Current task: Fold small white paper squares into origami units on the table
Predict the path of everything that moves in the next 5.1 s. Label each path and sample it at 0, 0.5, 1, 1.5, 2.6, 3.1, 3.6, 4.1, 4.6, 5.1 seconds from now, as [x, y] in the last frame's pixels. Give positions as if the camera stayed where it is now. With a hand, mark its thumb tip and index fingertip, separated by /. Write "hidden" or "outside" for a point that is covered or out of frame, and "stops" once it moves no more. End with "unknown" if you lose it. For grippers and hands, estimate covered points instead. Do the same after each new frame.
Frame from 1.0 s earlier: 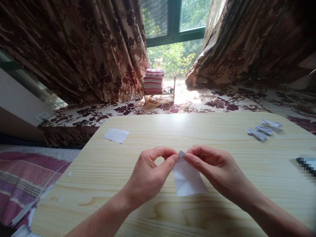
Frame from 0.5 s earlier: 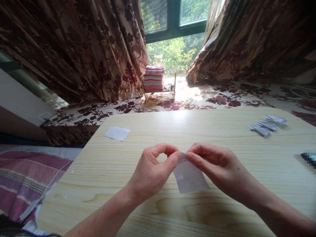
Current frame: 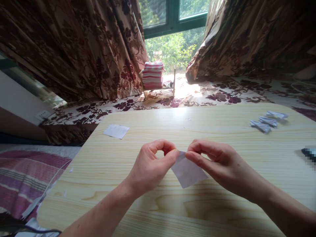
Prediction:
small white paper square with folded corners: [188, 170] [192, 166] [193, 136] [191, 126] [172, 131] [175, 129] [174, 130] [171, 132] stops
left hand: [179, 152]/[178, 159] [182, 153]/[178, 158] [178, 142]/[175, 146] [200, 144]/[197, 148] [181, 145]/[184, 140] [180, 142]/[182, 139] [177, 143]/[179, 138] [176, 145]/[175, 144] [182, 145]/[175, 146] [180, 146]/[172, 146]
right hand: [185, 154]/[192, 165] [188, 150]/[191, 160] [181, 149]/[181, 155] [196, 134]/[198, 144] [179, 139]/[184, 150] [181, 138]/[189, 148] [180, 140]/[188, 149] [295, 146]/[265, 129] outside outside

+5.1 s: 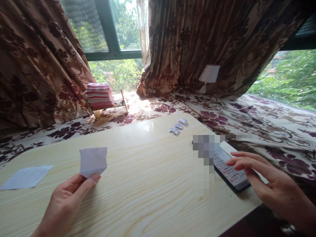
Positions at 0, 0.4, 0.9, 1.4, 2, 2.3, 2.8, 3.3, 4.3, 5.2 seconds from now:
small white paper square with folded corners: [93, 162] [93, 162] [93, 162] [93, 162] [67, 134] [53, 123] [69, 171] [71, 179] [71, 192] [85, 184]
left hand: [102, 175]/[99, 177] [101, 176]/[98, 180] [102, 176]/[99, 181] [99, 177]/[97, 182] [81, 142]/[82, 146] [60, 121]/[65, 122] [70, 184]/[84, 176] [69, 184]/[81, 180] [74, 187]/[85, 184] [73, 183]/[77, 187]
right hand: [242, 170]/[234, 169] [265, 189]/[258, 189] [262, 191]/[256, 193] [262, 189]/[256, 190] [148, 164]/[135, 167] [91, 157]/[83, 159] [74, 175]/[81, 178] [72, 185]/[78, 190] [76, 185]/[79, 189] [90, 182]/[100, 192]

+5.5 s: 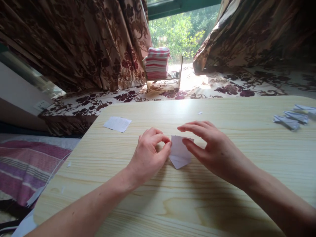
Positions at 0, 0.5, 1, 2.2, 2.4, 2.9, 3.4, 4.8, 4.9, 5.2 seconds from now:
small white paper square with folded corners: [180, 151] [181, 156] [183, 159] [181, 160] [181, 160] [180, 160] [179, 160] [183, 157] stops
left hand: [168, 143]/[172, 147] [174, 158]/[175, 153] [176, 157]/[179, 156] [174, 154]/[177, 154] [173, 154]/[175, 157] [170, 153]/[172, 159] [171, 153]/[179, 155] [176, 154]/[176, 155] [178, 154]/[176, 155] [177, 151]/[176, 154]
right hand: [187, 139]/[178, 130] [188, 145]/[181, 147] [187, 149]/[180, 151] [180, 147]/[179, 153] [181, 148]/[180, 154] [186, 150]/[182, 156] [185, 149]/[180, 154] [189, 154]/[190, 157] [187, 153]/[190, 158] [188, 151]/[189, 155]

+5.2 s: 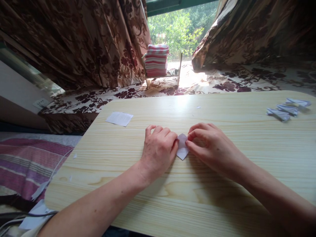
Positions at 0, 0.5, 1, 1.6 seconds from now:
right hand: [187, 141]/[188, 145] [183, 138]/[181, 141] [188, 142]/[191, 147] [187, 145]/[184, 148]

